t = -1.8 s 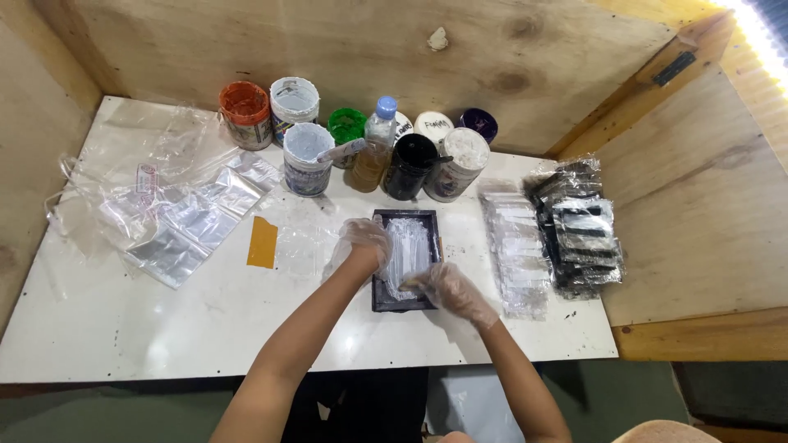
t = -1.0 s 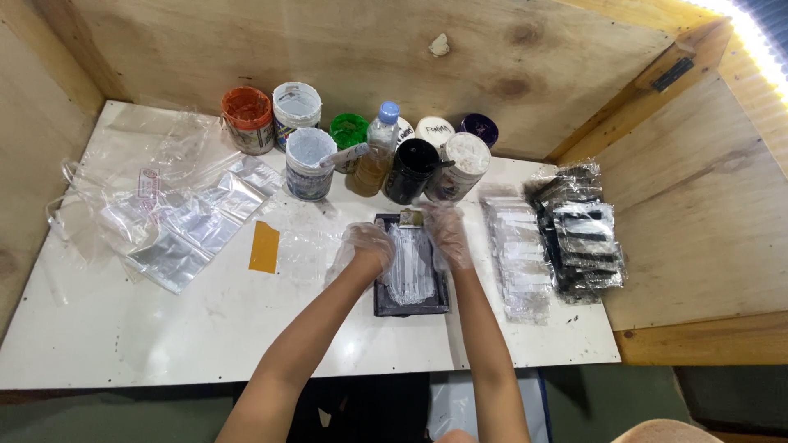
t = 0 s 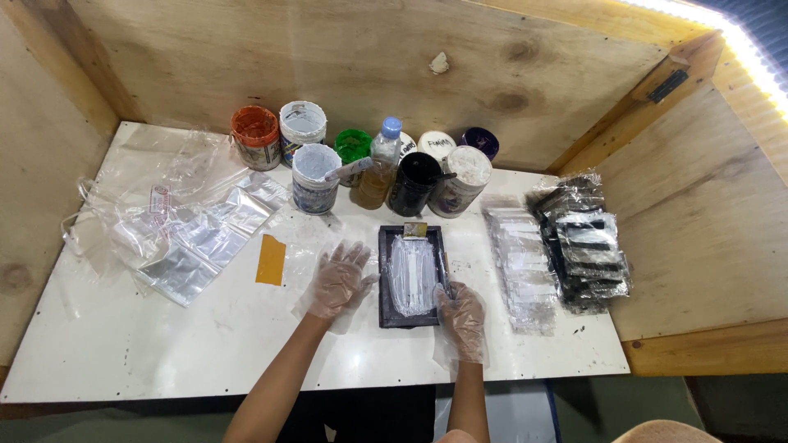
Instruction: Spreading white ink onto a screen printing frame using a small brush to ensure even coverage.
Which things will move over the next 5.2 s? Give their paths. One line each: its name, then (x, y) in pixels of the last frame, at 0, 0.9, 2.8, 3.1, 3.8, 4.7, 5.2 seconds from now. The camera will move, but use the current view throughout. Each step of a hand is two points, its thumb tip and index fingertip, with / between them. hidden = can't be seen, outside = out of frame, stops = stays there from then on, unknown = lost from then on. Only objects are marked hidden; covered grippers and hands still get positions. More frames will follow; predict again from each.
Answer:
dark screen printing frame with white ink: (411, 276) (413, 271) (470, 273) (444, 270) (381, 265) stops
small yellow squeegee brush: (415, 229) (418, 225) (484, 229) (453, 223) (385, 219) stops
left hand: (330, 255)/(340, 243) (324, 251)/(341, 239) (328, 247)/(341, 239) (334, 248)/(351, 238) (350, 264)/(348, 259) (354, 261)/(346, 263) (366, 253)/(353, 263)
right hand: (439, 286)/(448, 280) (442, 283)/(443, 282) (498, 296)/(502, 296) (468, 289)/(470, 287) (415, 281)/(420, 279) (408, 279)/(417, 272) (413, 288)/(420, 286)

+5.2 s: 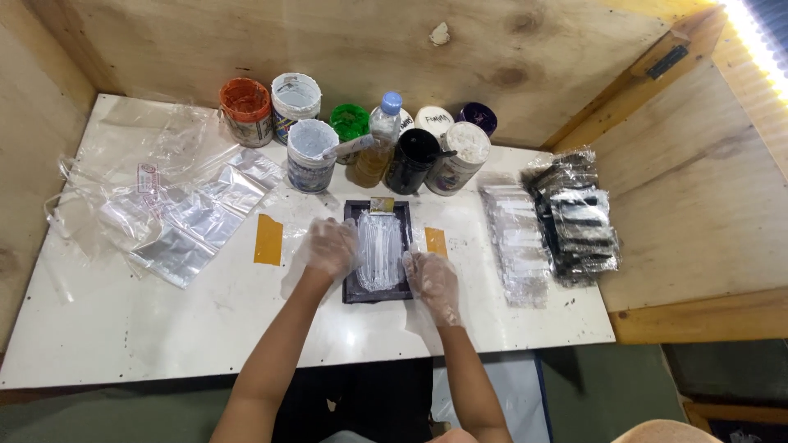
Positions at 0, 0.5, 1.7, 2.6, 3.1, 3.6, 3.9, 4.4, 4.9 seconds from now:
small yellow squeegee brush: (382, 204) (384, 206) (385, 219) (380, 228) (381, 231) (381, 236) (382, 239) (380, 244) (381, 252)
left hand: (363, 234)/(350, 244) (315, 215)/(331, 220) (321, 212)/(331, 221) (321, 210)/(332, 210) (324, 218)/(331, 210) (330, 222)/(332, 210) (336, 226)/(337, 214) (346, 230)/(347, 222) (327, 205)/(334, 210)
right hand: (408, 268)/(415, 266) (386, 207)/(391, 199) (406, 213)/(399, 209) (398, 230)/(395, 231) (392, 230)/(390, 235) (390, 235)/(390, 239) (389, 236)/(386, 237) (389, 240)/(385, 247) (390, 250)/(384, 245)

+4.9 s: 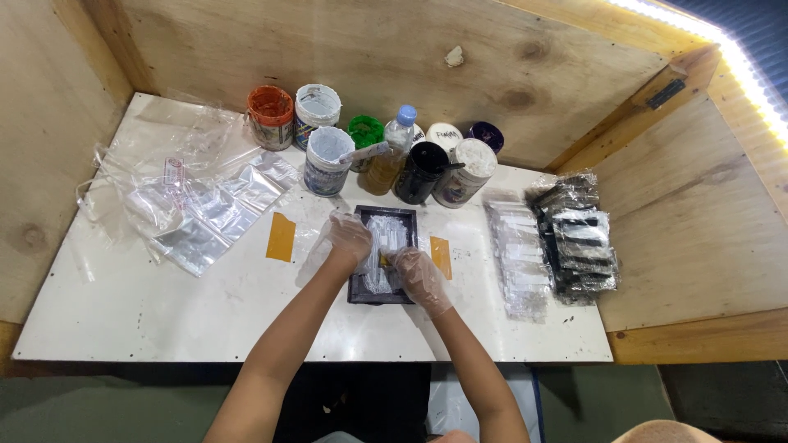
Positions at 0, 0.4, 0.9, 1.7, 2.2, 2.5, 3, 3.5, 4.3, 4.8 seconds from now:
small yellow squeegee brush: (385, 261) (386, 268) (386, 272) (387, 280) (402, 253) (379, 256) (380, 281) (386, 255) (382, 208) (383, 206)
left hand: (334, 214)/(341, 219) (335, 220)/(335, 213) (349, 230)/(347, 223) (332, 211)/(339, 215) (360, 234)/(358, 230) (359, 236)/(356, 227) (350, 235)/(348, 225) (334, 214)/(337, 215) stops
right hand: (394, 261)/(387, 255) (398, 265)/(396, 272) (405, 258)/(407, 255) (394, 275)/(390, 279) (399, 262)/(396, 259) (387, 258)/(389, 257) (390, 281)/(395, 277) (392, 259)/(395, 258) (380, 208)/(375, 203) (383, 197)/(380, 190)

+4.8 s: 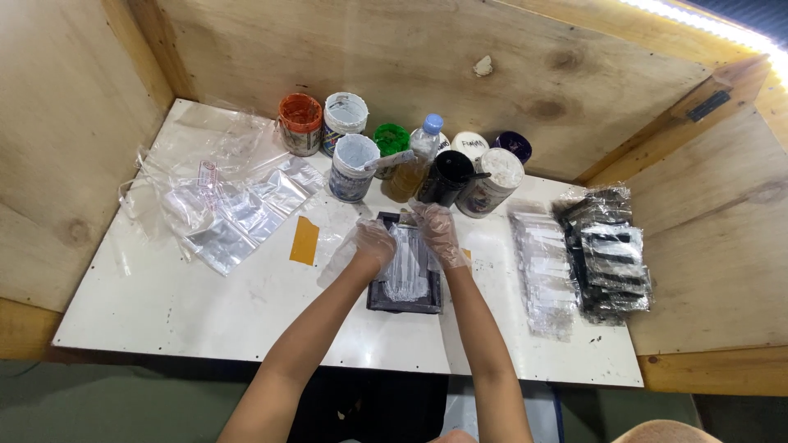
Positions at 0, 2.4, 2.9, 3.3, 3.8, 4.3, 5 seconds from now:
dark screen printing frame with white ink: (406, 262) (406, 262) (406, 262) (403, 261) (402, 260) (403, 258) (344, 253)
small yellow squeegee brush: (410, 219) (408, 217) (408, 217) (408, 217) (408, 217) (405, 211) (348, 202)
left hand: (364, 222)/(365, 225) (385, 250)/(376, 251) (347, 212)/(365, 213) (385, 248)/(370, 241) (381, 249)/(372, 241) (383, 243)/(372, 246) (324, 240)/(312, 240)
right hand: (411, 210)/(408, 203) (447, 257)/(449, 241) (446, 257)/(449, 245) (446, 255)/(449, 247) (446, 253)/(448, 250) (446, 252)/(447, 254) (451, 246)/(446, 256)

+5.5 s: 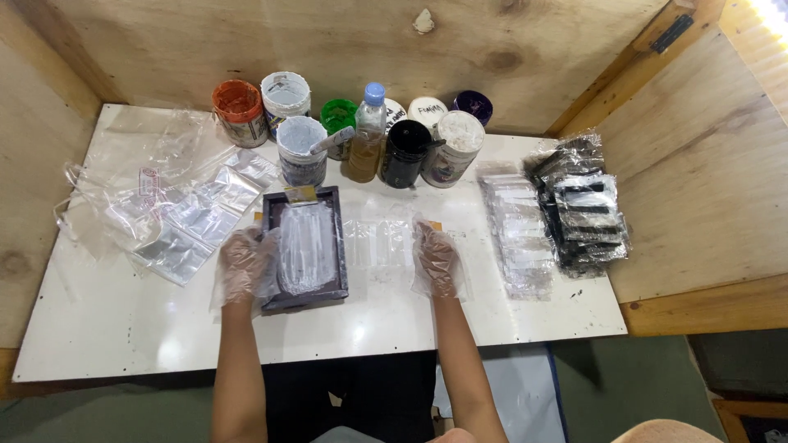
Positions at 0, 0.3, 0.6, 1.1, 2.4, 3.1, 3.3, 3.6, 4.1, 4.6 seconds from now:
dark screen printing frame with white ink: (304, 247) (329, 247) (331, 242) (330, 241) (335, 242) stops
small yellow squeegee brush: (300, 194) (332, 197) (332, 194) (333, 194) (337, 194) (342, 195) (340, 208) (346, 217) (342, 238) (342, 263)
left hand: (275, 230)/(268, 234) (303, 232)/(292, 229) (305, 232)/(298, 228) (308, 229)/(299, 228) (303, 231)/(297, 221) (307, 225)/(306, 224) (305, 226)/(305, 223) (303, 226)/(305, 223) (298, 229)/(298, 226) (298, 235)/(299, 217)
right hand: (421, 221)/(419, 229) (407, 224)/(421, 238) (412, 224)/(434, 232) (412, 230)/(423, 235) (403, 224)/(392, 213) (344, 201)/(349, 193) (345, 208)/(353, 206) (360, 217)/(361, 210) (370, 230)/(365, 220) (359, 265)/(363, 262)

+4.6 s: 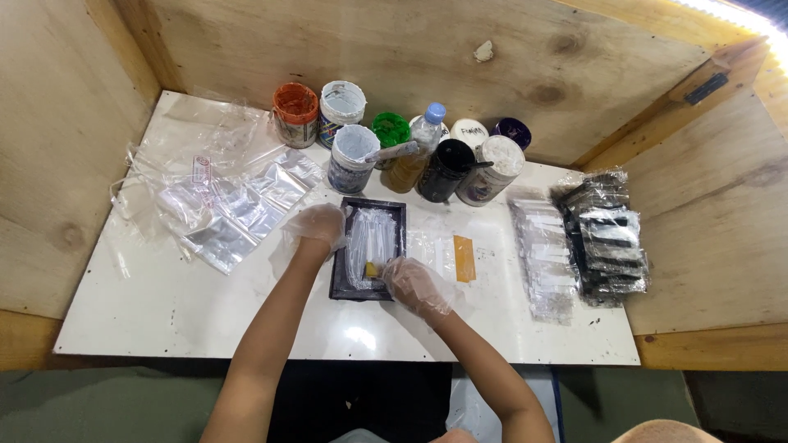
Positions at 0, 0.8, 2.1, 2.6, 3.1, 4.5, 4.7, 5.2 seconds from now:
small yellow squeegee brush: (373, 269) (382, 224) (374, 276) (372, 228) (372, 256) (375, 210) stops
left hand: (330, 237)/(331, 220) (338, 233)/(335, 222) (333, 225)/(331, 220) (335, 226)/(332, 223) (334, 225)/(332, 220) (339, 227)/(335, 222) (334, 231)/(330, 224) (342, 222)/(335, 217)
right hand: (391, 273)/(393, 271) (390, 235)/(396, 223) (393, 273)/(395, 274) (391, 228)/(388, 226) (384, 256)/(384, 264) (380, 208)/(379, 205) (391, 203)/(391, 199) (394, 205)/(394, 203)

